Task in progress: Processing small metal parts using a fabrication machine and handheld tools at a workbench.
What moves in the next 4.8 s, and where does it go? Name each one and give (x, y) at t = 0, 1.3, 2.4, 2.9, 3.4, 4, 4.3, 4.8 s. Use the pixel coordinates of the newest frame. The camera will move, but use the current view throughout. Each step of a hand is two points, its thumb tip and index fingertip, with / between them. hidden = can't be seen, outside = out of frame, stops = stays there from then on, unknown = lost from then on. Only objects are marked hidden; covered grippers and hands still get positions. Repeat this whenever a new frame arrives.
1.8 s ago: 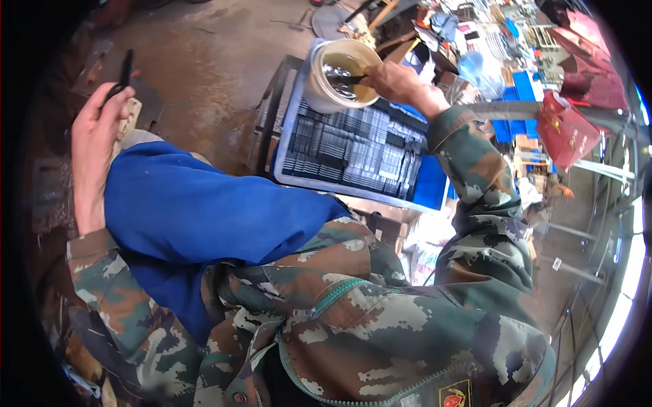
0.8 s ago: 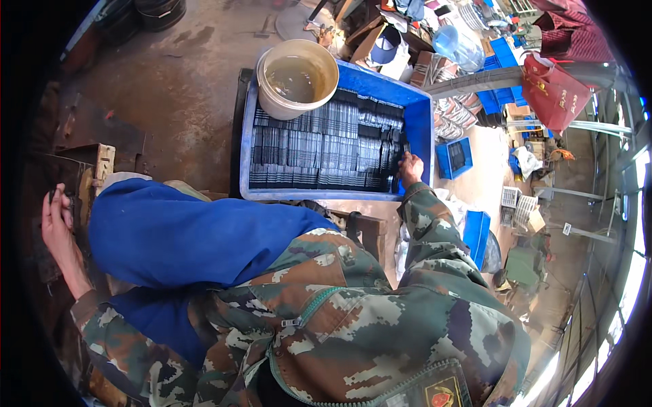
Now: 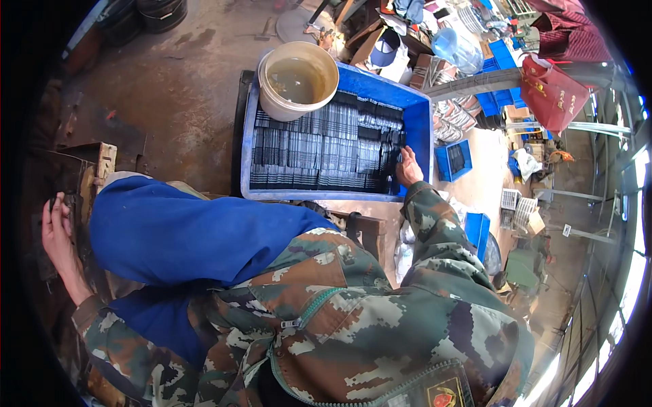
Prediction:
dark metal plier half: hidden hidden (40, 258) (42, 260) (42, 261) (42, 261) (42, 260) (45, 278)

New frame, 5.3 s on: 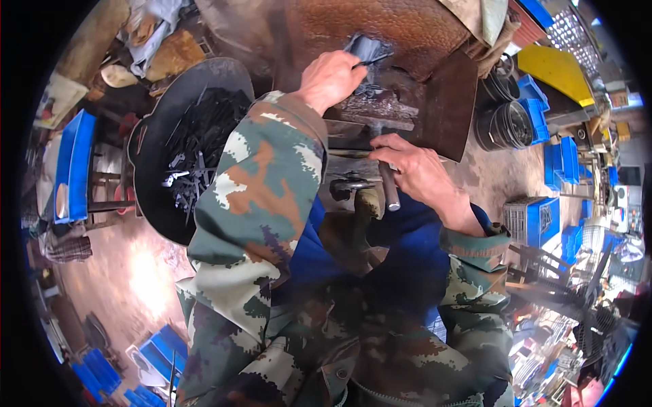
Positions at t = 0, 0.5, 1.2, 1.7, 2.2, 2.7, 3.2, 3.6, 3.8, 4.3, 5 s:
pivoting fixture with steel lever handle: (386, 175) (383, 171) (383, 171) (383, 171) (383, 171) (383, 171) (383, 171) (383, 171) (383, 171) (394, 131) (410, 12)
dark metal plier half: (369, 62) (346, 73) (365, 48) (362, 82) (360, 87) (359, 85) (353, 84) (351, 80) (351, 79) (344, 56) (336, 32)
dark metal plier half: (342, 62) (355, 88) (400, 80) (397, 91) (402, 92) (423, 101) (419, 102) (416, 118) (399, 149) (395, 128) (429, 14)
left hand: (362, 72)/(355, 68) (351, 77)/(347, 77) (362, 59)/(365, 70) (347, 85)/(356, 82) (348, 84)/(352, 80) (339, 81)/(342, 76) (333, 80)/(340, 75) (336, 76)/(338, 73) (332, 75)/(330, 73) (343, 49)/(335, 46) (401, 50)/(393, 44)
right hand: (396, 167)/(379, 154) (412, 106)/(407, 96) (418, 69)/(409, 71) (421, 81)/(406, 78) (427, 87)/(409, 76) (446, 101)/(425, 74) (443, 102)/(418, 76) (416, 121)/(407, 105) (398, 160)/(390, 144) (392, 140)/(391, 122) (402, 12)/(404, 15)

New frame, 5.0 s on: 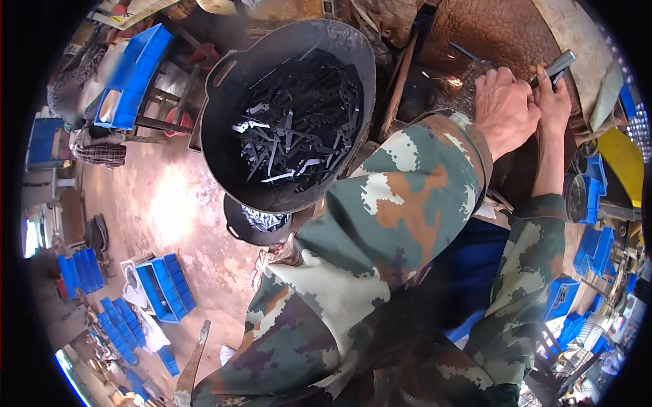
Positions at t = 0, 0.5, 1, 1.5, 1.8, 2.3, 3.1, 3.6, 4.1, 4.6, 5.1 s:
handful of dark metal blanks: hidden hidden (345, 77) (353, 73) (330, 67) (257, 102) hidden hidden hidden hidden hidden
left hand: (533, 109)/(526, 98) (354, 65)/(343, 65) (358, 89)/(336, 83) (356, 83)/(341, 75) (336, 73)/(334, 70) (259, 111)/(253, 99) (343, 79)/(346, 67) (326, 109)/(334, 102) (319, 121)/(309, 105) (315, 119)/(308, 98) (289, 140)/(281, 131)

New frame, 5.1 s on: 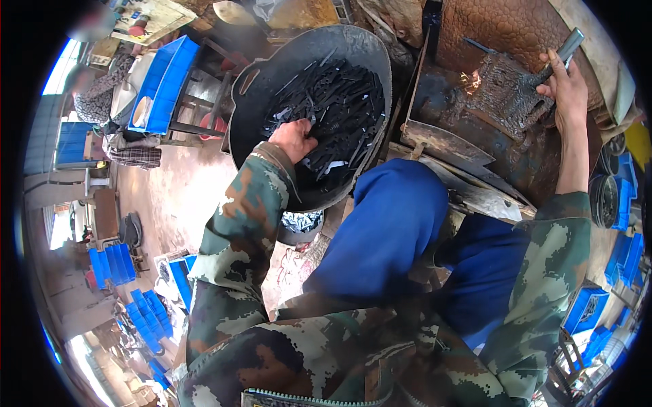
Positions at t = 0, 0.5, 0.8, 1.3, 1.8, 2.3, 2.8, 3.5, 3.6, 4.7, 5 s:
pivoting fixture with steel lever handle: (557, 59) (554, 56) (554, 55) (553, 54) (556, 54) (557, 51) (567, 59) (569, 61) (567, 60) (525, 209) (495, 211)
dark metal plier half: (567, 63) (564, 60) (564, 59) (563, 59) (561, 61) hidden hidden hidden hidden hidden (524, 190)
dark metal plier half: hidden (306, 134) (316, 133) (322, 116) (491, 70) (546, 64) (553, 61) (551, 64) (549, 64) (542, 74) (502, 91)
dark metal plier half: hidden (307, 125) (306, 125) (326, 109) (492, 63) (551, 63) (558, 60) (556, 63) (553, 63) (545, 71) (503, 88)
left hand: (310, 144)/(301, 136) (303, 148)/(306, 147) (305, 147)/(308, 147) (305, 125)/(326, 133) (466, 76)/(468, 90) (543, 68)/(538, 80) (549, 75)/(548, 69) (548, 75)/(545, 67) (547, 76)/(544, 69) (524, 83)/(513, 82) (490, 96)/(481, 90)
right hand: (549, 50)/(542, 52) (547, 49)/(540, 50) (546, 48)/(539, 49) (544, 48)/(537, 51) (544, 49)/(538, 52) (548, 56)/(542, 53) (560, 64)/(555, 57) (561, 63)/(555, 57) (560, 63)/(553, 57) (511, 203)/(510, 184) (515, 192)/(508, 178)

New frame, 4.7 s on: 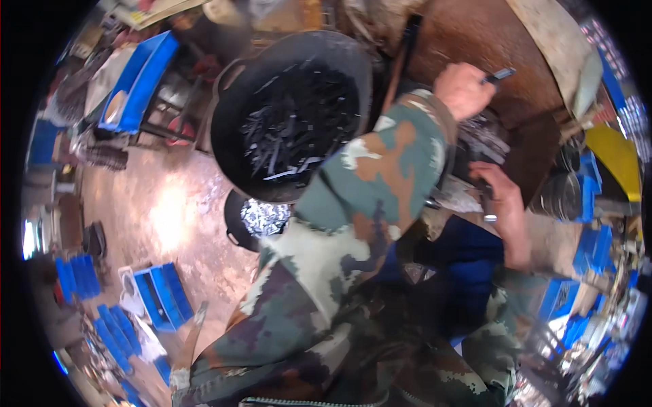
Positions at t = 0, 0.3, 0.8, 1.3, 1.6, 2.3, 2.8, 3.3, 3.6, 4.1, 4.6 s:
pivoting fixture with steel lever handle: (485, 189) (458, 194) (458, 194) (458, 194) (458, 194) (458, 194) (458, 194) (458, 194) (458, 194) (480, 181) (512, 77)
dark metal plier half: hidden hidden (458, 117) (485, 114) (487, 123) (498, 125) (502, 135) (518, 145) (466, 170) hidden hidden
dark metal plier half: hidden (483, 176) (513, 127) (508, 132) (513, 130) (517, 144) (515, 154) (524, 153) (478, 182) hidden hidden
dark metal plier half: (495, 77) (460, 94) (470, 90) (476, 92) (452, 81) (454, 108) (454, 113) (454, 113) (454, 113) (446, 82) (437, 56)
dark metal plier half: (498, 75) (460, 93) (468, 86) (477, 81) (449, 76) (449, 106) (442, 105) (454, 94) (437, 77) (451, 65) (485, 65)
left hand: (479, 86)/(470, 86) (448, 99)/(440, 95) (461, 98)/(456, 100) (474, 93)/(471, 99) (436, 88)/(433, 94) (436, 109)/(440, 111) (434, 109)/(439, 107) (444, 99)/(438, 98) (429, 81)/(421, 84) (441, 72)/(429, 72) (476, 72)/(469, 74)
right hand: (471, 188)/(470, 171) (474, 179)/(467, 167) (510, 116)/(502, 113) (505, 111)/(498, 108) (508, 116)/(499, 114) (526, 121)/(515, 119) (529, 132)/(518, 126) (516, 136)/(511, 135) (473, 181)/(469, 166) (469, 180)/(467, 158) (504, 74)/(503, 78)

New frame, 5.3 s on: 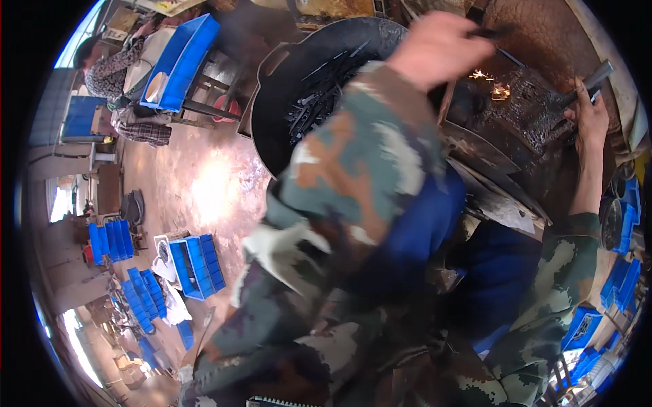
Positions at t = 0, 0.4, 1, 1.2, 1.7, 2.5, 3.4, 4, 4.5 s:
dark metal plier half: (487, 33) (328, 55) hidden hidden hidden hidden hidden hidden hidden
handful of dark metal blanks: hidden hidden hidden hidden hidden (328, 76) (351, 124) (368, 63) hidden
left hand: (491, 52)/(478, 46) (335, 67)/(323, 61) (351, 75)/(324, 63) (351, 81)/(325, 68) (352, 78)/(329, 62) (337, 80)/(321, 70) (355, 138)/(351, 123) (370, 76)/(362, 62) (383, 86)/(373, 64)

